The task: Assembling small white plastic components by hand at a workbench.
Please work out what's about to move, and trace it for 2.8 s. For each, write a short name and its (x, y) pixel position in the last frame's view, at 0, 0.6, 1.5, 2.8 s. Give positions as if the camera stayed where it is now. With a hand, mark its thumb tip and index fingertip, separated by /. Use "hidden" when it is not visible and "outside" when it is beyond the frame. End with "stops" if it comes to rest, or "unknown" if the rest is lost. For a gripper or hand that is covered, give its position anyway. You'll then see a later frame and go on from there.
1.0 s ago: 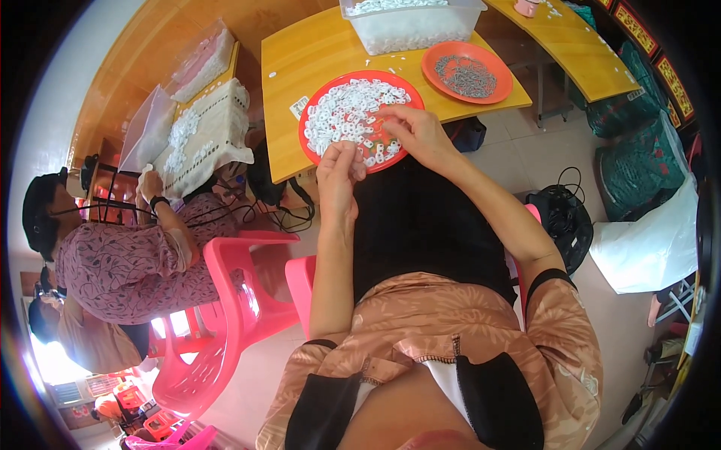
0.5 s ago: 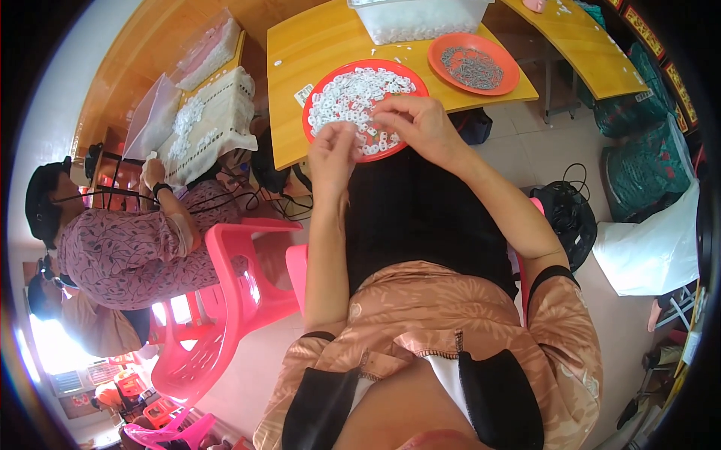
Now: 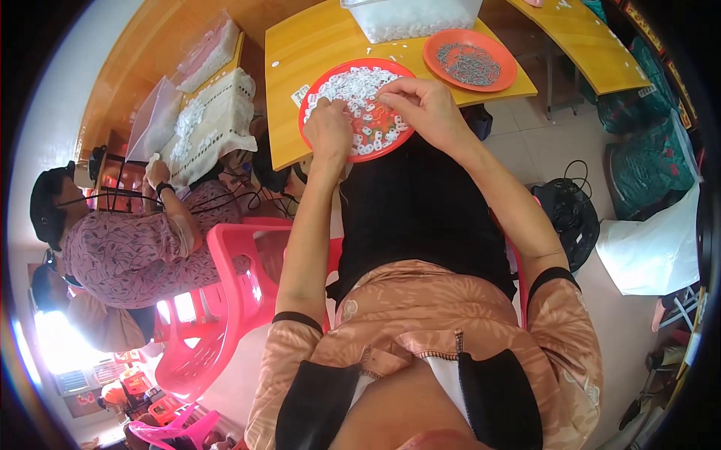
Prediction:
small white plastic component: hidden (369, 105) (351, 134) (357, 136)
left hand: (351, 115)/(349, 109) (369, 115)/(364, 108) (347, 137)/(346, 124) (359, 140)/(345, 121)
right hand: (387, 100)/(385, 99) (390, 98)/(388, 95) (369, 129)/(361, 128) (371, 131)/(368, 136)

